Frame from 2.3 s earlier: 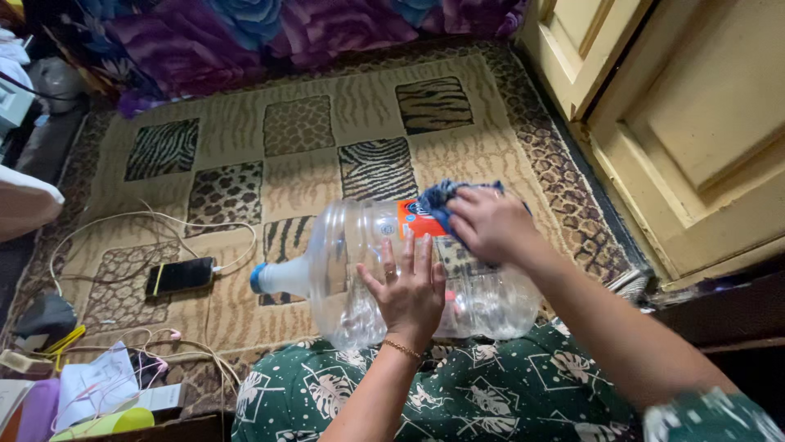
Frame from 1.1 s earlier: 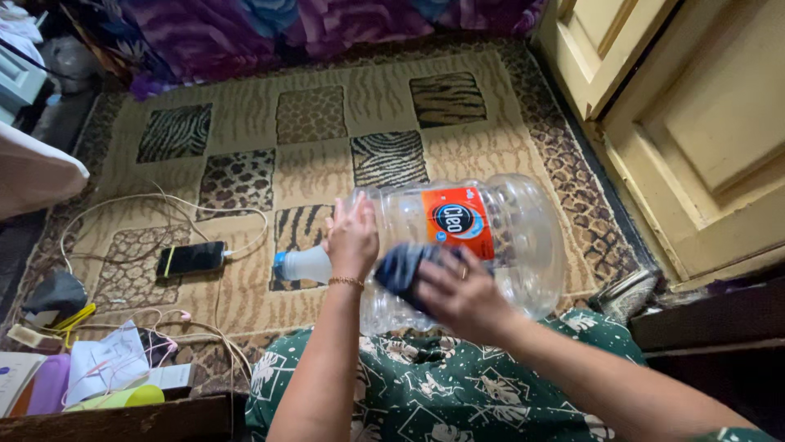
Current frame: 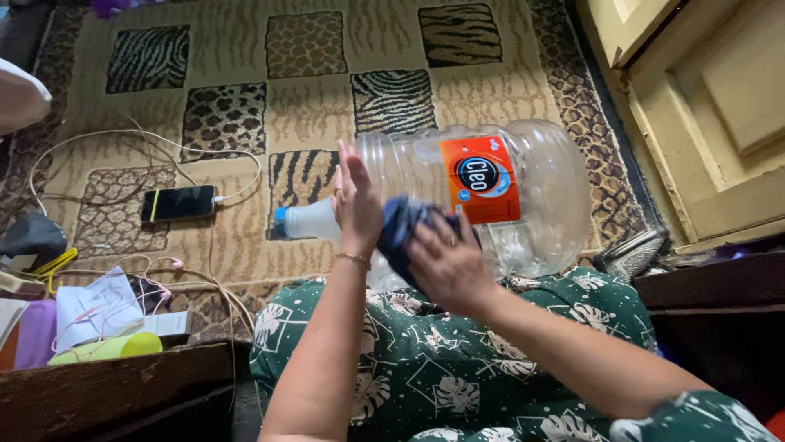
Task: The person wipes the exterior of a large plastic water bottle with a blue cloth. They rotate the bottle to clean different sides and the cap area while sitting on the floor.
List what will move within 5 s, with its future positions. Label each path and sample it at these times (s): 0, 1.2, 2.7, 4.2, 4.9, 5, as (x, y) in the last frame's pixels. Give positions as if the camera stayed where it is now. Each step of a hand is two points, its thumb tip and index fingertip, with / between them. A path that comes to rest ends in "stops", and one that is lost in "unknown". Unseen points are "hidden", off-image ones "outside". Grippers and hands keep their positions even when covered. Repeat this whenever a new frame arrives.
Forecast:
blue cloth: (410, 238) (469, 138) (418, 239) (450, 135) (424, 214) (417, 177)
left hand: (352, 162)/(340, 143) (399, 184)/(381, 163) (375, 146)/(380, 137) (383, 200)/(360, 161) (381, 169)/(365, 146) (381, 178)/(363, 152)
right hand: (412, 265)/(406, 238) (461, 120)/(469, 117) (423, 276)/(421, 248) (433, 112)/(438, 113) (427, 249)/(424, 226) (415, 195)/(416, 171)

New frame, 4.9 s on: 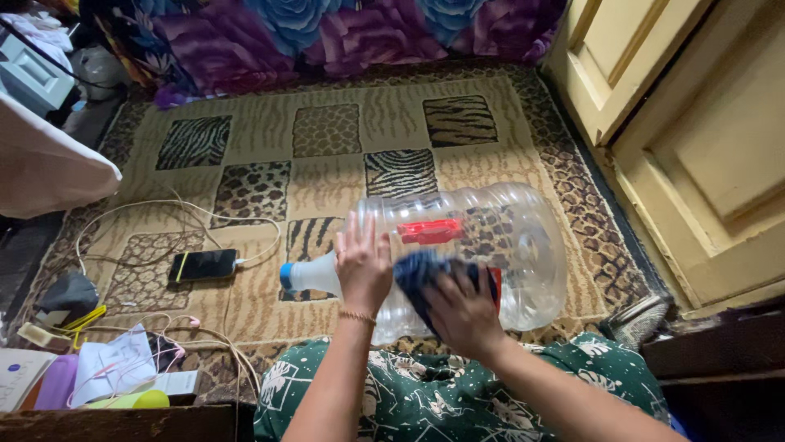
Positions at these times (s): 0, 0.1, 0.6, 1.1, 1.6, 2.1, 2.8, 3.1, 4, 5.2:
large clear plastic water bottle: (442, 262) (441, 264) (440, 265) (440, 263) (444, 273) (443, 265) (459, 269) (455, 271) (459, 274) (454, 278)
blue cloth: (426, 277) (419, 243) (463, 205) (492, 264) (507, 218) (494, 277) (430, 245) (419, 287) (428, 302) (466, 276)
left hand: (385, 235)/(371, 215) (385, 243)/(369, 220) (386, 238)/(368, 219) (382, 232)/(370, 209) (384, 241)/(371, 219) (381, 221)/(370, 202) (384, 261)/(361, 234) (378, 255)/(362, 233) (377, 270)/(365, 245) (412, 247)/(401, 224)
right hand: (429, 312)/(425, 289) (417, 260)/(417, 237) (455, 185)/(459, 183) (495, 292)/(493, 262) (497, 206)/(500, 195) (491, 305)/(487, 280) (414, 279)/(419, 252) (418, 313)/(407, 284) (431, 333)/(420, 307) (445, 313)/(455, 282)

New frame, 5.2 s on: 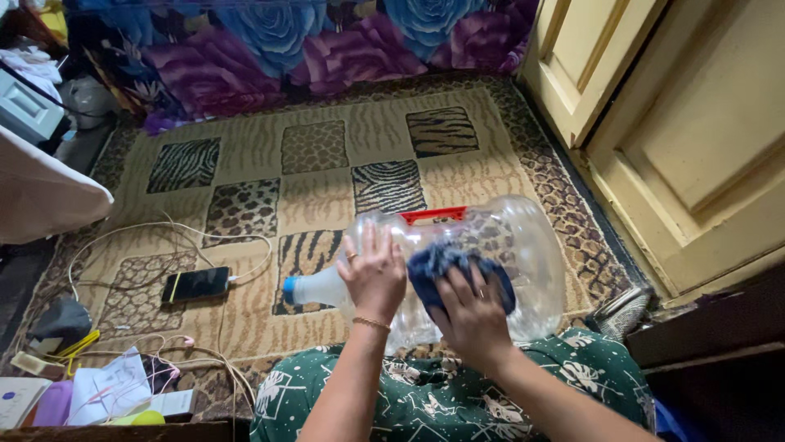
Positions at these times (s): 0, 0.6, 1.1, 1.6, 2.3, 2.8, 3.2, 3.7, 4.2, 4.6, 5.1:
large clear plastic water bottle: (439, 276) (436, 275) (422, 262) (402, 280) (404, 245) (409, 280) (417, 272) (418, 260) (423, 278) (419, 246) (420, 266)
blue cloth: (450, 273) (449, 242) (483, 251) (472, 211) (480, 299) (473, 212) (479, 230) (488, 243) (477, 211) (501, 276) (478, 207)
left hand: (398, 248)/(386, 228) (392, 260)/(382, 238) (382, 245)/(375, 222) (403, 257)/(393, 231) (429, 200)/(425, 197) (443, 267)/(434, 242) (445, 279)/(441, 250) (455, 290)/(447, 262) (477, 313)/(451, 270) (456, 241)/(442, 220) (466, 303)/(447, 269)
right hand: (432, 310)/(440, 279) (402, 228)/(415, 231) (476, 275)/(485, 248) (459, 199)/(465, 202) (478, 321)/(472, 309) (459, 205)/(459, 206) (480, 226)/(478, 218) (488, 252)/(488, 228) (467, 200)/(473, 199) (500, 309)/(495, 289) (471, 195)/(472, 187)

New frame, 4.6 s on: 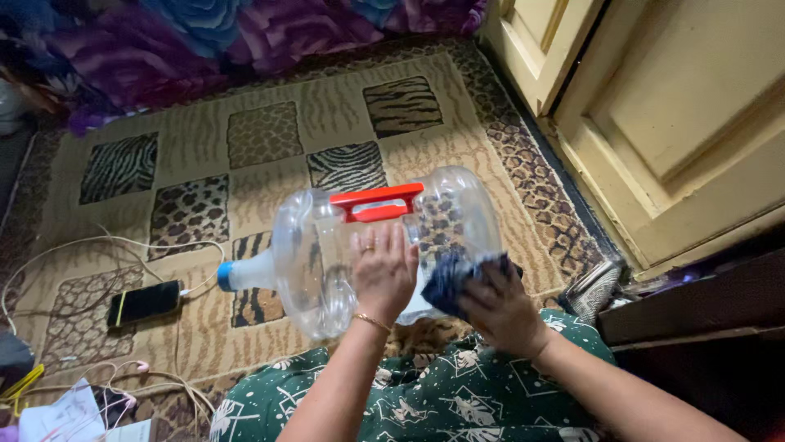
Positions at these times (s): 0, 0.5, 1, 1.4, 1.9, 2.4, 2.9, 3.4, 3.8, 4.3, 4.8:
large clear plastic water bottle: (374, 255) (378, 276) (388, 287) (395, 280) (405, 287) (404, 283) (408, 278) (405, 261) (407, 263) (410, 274) (422, 274)
blue cloth: (464, 280) (437, 203) (430, 205) (357, 223) (396, 210) (348, 253) (449, 192) (461, 256) (412, 296) (339, 260) (380, 217)
left hand: (414, 246)/(397, 223) (428, 313)/(405, 278) (322, 250)/(300, 227) (326, 249)/(307, 226) (342, 283)/(323, 254) (326, 270)/(288, 246) (344, 254)/(323, 233) (346, 204)/(334, 192) (344, 207)/(330, 195) (282, 231)/(292, 217) (342, 252)/(324, 227)
right hand: (465, 315)/(458, 295) (428, 192)/(430, 181) (416, 197)/(424, 191) (350, 229)/(345, 209) (378, 203)/(385, 210) (348, 272)/(345, 242) (429, 178)/(452, 178) (447, 283)/(454, 245) (405, 325)/(402, 302) (328, 266)/(325, 245) (358, 201)/(366, 202)

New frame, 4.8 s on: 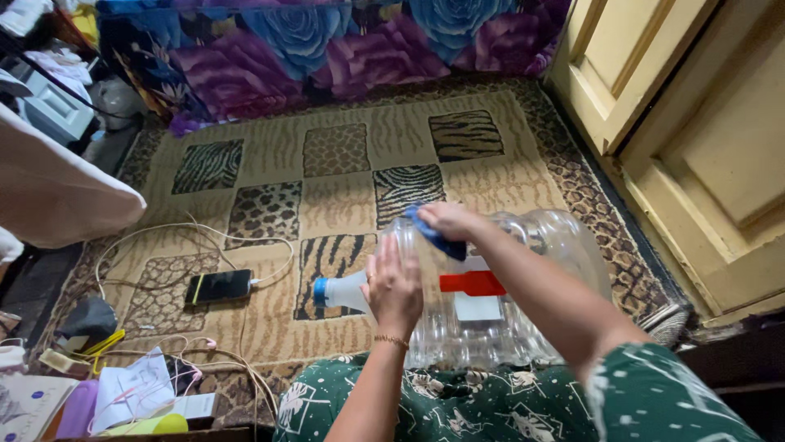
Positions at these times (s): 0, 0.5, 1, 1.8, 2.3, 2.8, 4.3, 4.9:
blue cloth: (437, 232) (476, 220) (400, 259) (419, 261) (435, 227) (528, 236) (512, 222) (422, 260)
left hand: (408, 257)/(391, 233) (420, 258)/(384, 231) (404, 282)/(365, 261) (441, 302)/(393, 252) (455, 327)/(389, 274) (450, 327)/(390, 265) (445, 331)/(388, 267) (427, 304)/(381, 256)
right hand: (419, 214)/(423, 216) (464, 211)/(462, 210) (409, 294)/(391, 263) (432, 293)/(420, 260) (409, 214)/(426, 216) (520, 224)/(526, 214) (518, 212)/(519, 217) (418, 284)/(417, 254)

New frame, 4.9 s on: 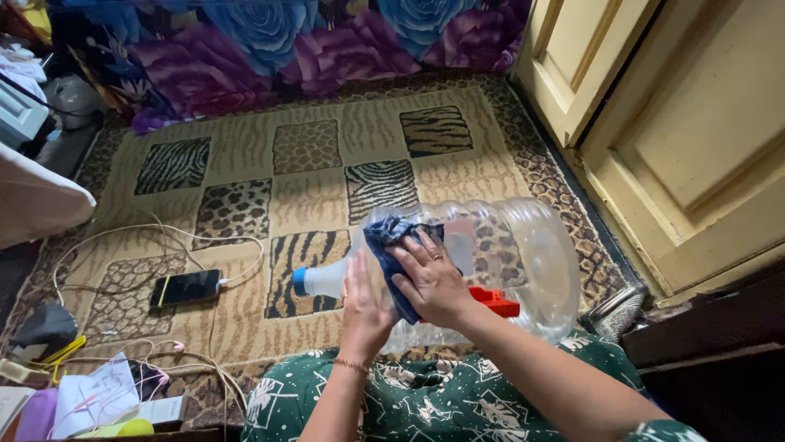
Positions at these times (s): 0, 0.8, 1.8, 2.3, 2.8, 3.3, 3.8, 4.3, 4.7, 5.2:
large clear plastic water bottle: (451, 275) (457, 278) (459, 276) (459, 274) (457, 277) (456, 267) (454, 266) (452, 281) (439, 282) (438, 258)
blue cloth: (399, 252) (423, 232) (442, 246) (422, 237) (410, 242) (398, 234) (428, 249) (503, 221) (466, 221) (518, 309)
left hand: (405, 295)/(358, 249) (423, 267)/(373, 231) (406, 267)/(373, 235) (392, 244)/(366, 230) (375, 257)/(362, 243) (394, 269)/(369, 240) (401, 254)/(379, 227) (406, 256)/(380, 231) (449, 252)/(429, 227) (451, 214)/(433, 195)
right hand: (395, 275)/(394, 245) (406, 227)/(411, 215) (433, 264)/(439, 236) (413, 232)/(418, 223) (405, 250)/(404, 230) (391, 220)/(396, 213) (429, 269)/(429, 238) (506, 205)/(504, 199) (443, 207)/(456, 206) (525, 338)/(520, 318)

